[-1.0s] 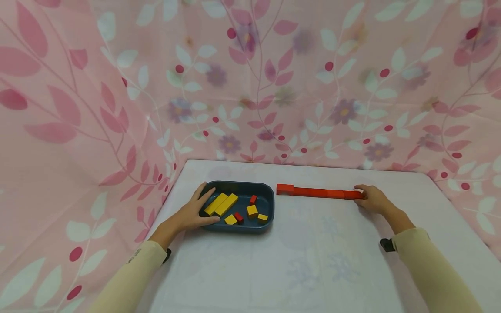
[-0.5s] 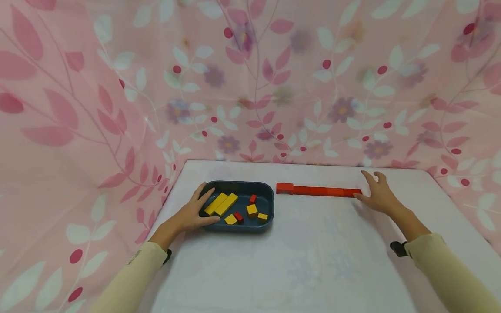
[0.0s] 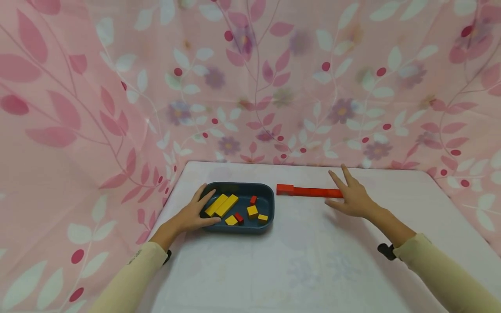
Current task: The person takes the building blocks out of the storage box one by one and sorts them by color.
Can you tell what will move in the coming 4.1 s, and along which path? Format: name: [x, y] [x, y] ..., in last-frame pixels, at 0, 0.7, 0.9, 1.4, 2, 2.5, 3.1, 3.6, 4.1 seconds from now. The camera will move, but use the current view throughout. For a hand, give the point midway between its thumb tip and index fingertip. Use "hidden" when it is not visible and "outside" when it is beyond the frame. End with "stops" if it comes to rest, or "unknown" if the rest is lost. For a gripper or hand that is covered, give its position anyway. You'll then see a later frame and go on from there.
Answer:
small red block: [238, 217] [238, 217] [238, 217] [238, 217] [238, 217] [238, 217] [235, 216] [232, 213] [233, 206]
right hand: [328, 187] [286, 190] [274, 192] [248, 204] [234, 215] [231, 220] [227, 222] [225, 217] [228, 207]

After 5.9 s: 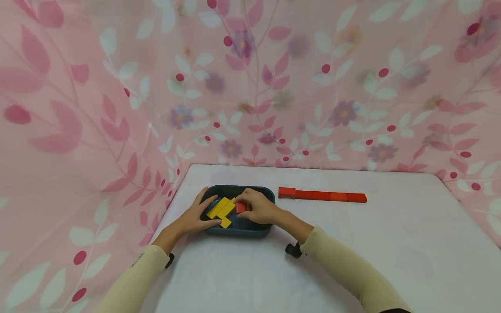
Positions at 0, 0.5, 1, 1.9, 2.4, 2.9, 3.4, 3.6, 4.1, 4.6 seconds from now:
small red block: [241, 208] [281, 203] [312, 199] [364, 195] [376, 195] [372, 197] stops
right hand: [233, 211] [274, 208] [305, 202] [360, 199] [371, 198] stops

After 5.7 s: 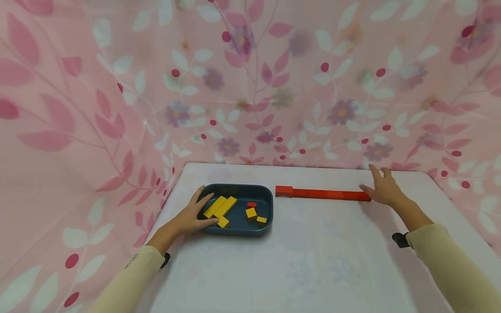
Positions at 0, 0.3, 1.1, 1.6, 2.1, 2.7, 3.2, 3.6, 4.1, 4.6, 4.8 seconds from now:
small red block: [251, 204] [251, 204] [251, 204] [251, 204] [251, 204] [244, 208] [238, 211] [235, 206] [239, 204] stops
right hand: [360, 175] [330, 181] [275, 197] [255, 200] [240, 208] [238, 213] [233, 214] [229, 206] [234, 204] stops

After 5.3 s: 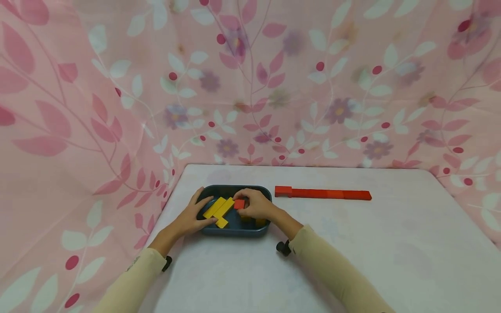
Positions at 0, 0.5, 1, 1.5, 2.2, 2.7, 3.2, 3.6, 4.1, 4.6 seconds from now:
small red block: [240, 204] [253, 204] [297, 210] [342, 204] [383, 194] [375, 194] stops
right hand: [234, 207] [247, 207] [291, 212] [339, 206] [380, 197] [380, 196] [377, 196] [383, 192] [361, 177] [322, 174]

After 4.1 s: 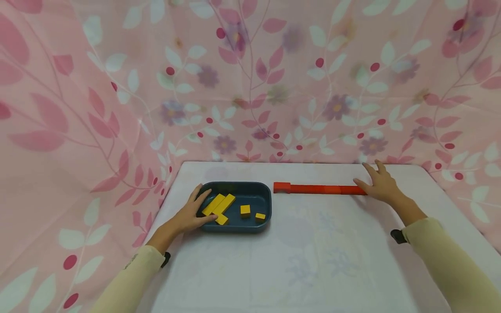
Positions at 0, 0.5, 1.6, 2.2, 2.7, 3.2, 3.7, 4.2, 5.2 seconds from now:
long yellow block: [224, 204] [224, 204] [224, 204] [220, 209] [220, 207] [219, 201] [220, 196] [223, 201] [275, 201]
right hand: [359, 173] [320, 170] [222, 210] [217, 211] [216, 209] [214, 203] [213, 200] [219, 203] [272, 204]

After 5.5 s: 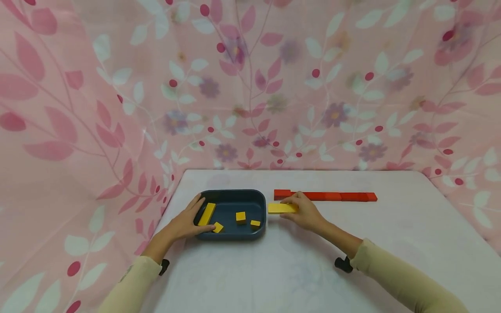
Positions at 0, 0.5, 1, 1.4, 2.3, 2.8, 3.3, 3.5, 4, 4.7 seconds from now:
right hand: [280, 212] [285, 219] [284, 218] [283, 216] [285, 218] [285, 217] [284, 217] [284, 216] [279, 201] [259, 200]

